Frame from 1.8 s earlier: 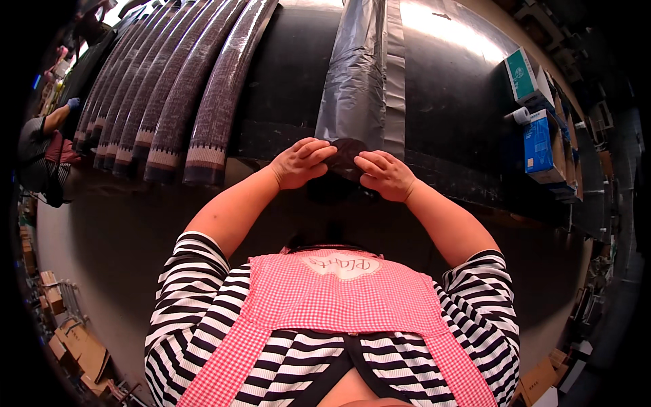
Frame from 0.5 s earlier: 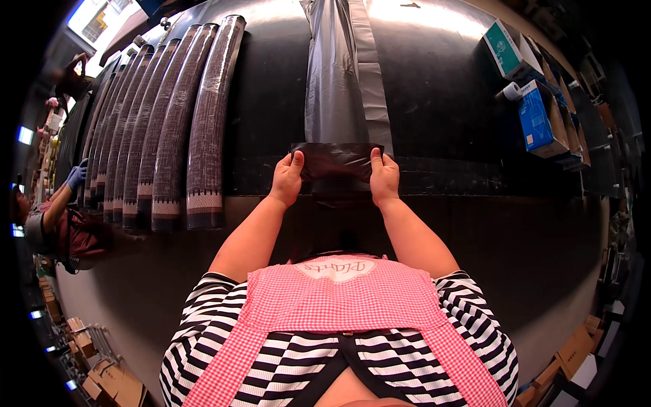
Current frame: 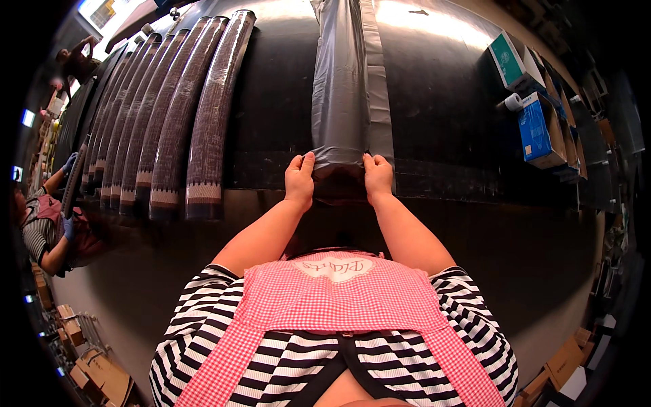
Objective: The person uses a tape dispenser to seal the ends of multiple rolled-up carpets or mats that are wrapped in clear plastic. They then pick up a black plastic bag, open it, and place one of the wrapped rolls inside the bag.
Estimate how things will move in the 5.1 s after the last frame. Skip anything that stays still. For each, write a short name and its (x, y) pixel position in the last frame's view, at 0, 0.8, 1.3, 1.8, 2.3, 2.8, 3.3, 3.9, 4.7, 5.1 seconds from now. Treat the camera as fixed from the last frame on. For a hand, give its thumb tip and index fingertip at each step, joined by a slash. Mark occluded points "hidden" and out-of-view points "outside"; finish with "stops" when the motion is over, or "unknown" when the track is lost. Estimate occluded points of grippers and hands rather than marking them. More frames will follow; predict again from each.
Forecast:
rolled mat in black plastic bag: (339, 83) (341, 81) (324, 62) (275, 84) (274, 88) stops
rolled purple mat in clear wrap: (215, 107) (215, 107) (215, 107) (215, 107) (220, 120) (230, 125) (226, 109) (447, 118) (441, 189) (430, 184)
black plastic bag: (378, 90) (378, 90) (378, 90) (378, 90) (378, 90) (378, 90) (378, 90) (378, 90) (353, 92) (353, 89)
left hand: (308, 153)/(314, 161) (318, 155)/(316, 157) (334, 162)/(302, 128) (269, 198)/(252, 177) (203, 204)/(209, 202) (236, 230)/(192, 225) (257, 266)/(208, 258) (314, 242)/(319, 233) (341, 189)/(347, 180) (343, 180)/(344, 177)
right hand: (365, 153)/(367, 169) (359, 159)/(363, 159) (317, 126)/(335, 111) (266, 142)/(302, 121) (277, 135)/(307, 111) (230, 144)/(228, 157) (222, 149)/(218, 145) (440, 237)/(441, 194) (449, 221)/(444, 208) (437, 258)/(433, 226)

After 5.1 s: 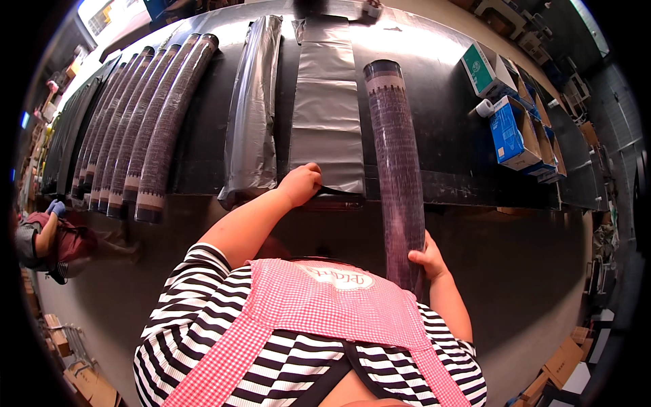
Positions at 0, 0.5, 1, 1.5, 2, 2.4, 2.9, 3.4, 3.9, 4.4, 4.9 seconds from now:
rolled purple mat in clear wrap: (401, 188) (360, 245) (349, 271) (349, 272) (354, 272) (358, 253) (373, 191) (378, 169) (385, 132) stops
black plastic bag: (327, 102) (326, 87) (328, 94) (329, 97) (325, 109) (322, 103) (320, 70) (286, 68) stops
left hand: (317, 187)/(319, 185) (325, 178)/(324, 174) (326, 172)/(326, 170) (325, 173)/(326, 172) (325, 178)/(331, 175) (339, 173)/(342, 173) (332, 158)/(339, 147) (224, 292)/(223, 283) (238, 327)/(238, 326) (234, 310)/(236, 306) (237, 323)/(237, 318)
right hand: (410, 257)/(406, 228) (380, 327)/(367, 290) (353, 350)/(373, 322) (357, 347)/(385, 324) (358, 342)/(378, 323) (348, 323)/(372, 292) (359, 221)/(373, 197) (366, 162)/(372, 157) (361, 126)/(377, 123) (373, 121)/(384, 116) (370, 122)/(385, 117)

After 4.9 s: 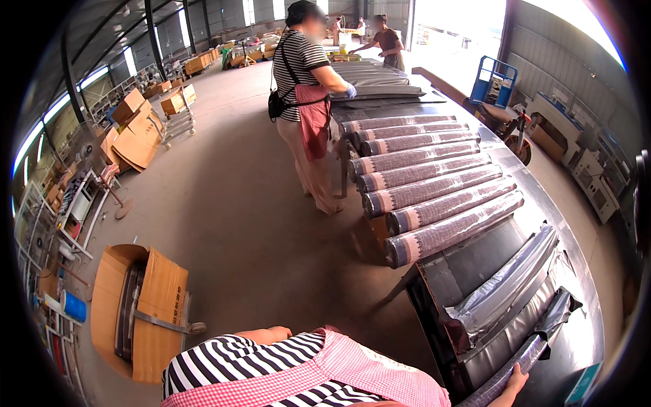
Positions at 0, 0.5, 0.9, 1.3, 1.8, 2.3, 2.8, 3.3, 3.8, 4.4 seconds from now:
left hand: (290, 339)/(293, 337) (300, 337)/(302, 339) (299, 337)/(301, 336) (303, 335)/(305, 336) (303, 333)/(306, 335) stops

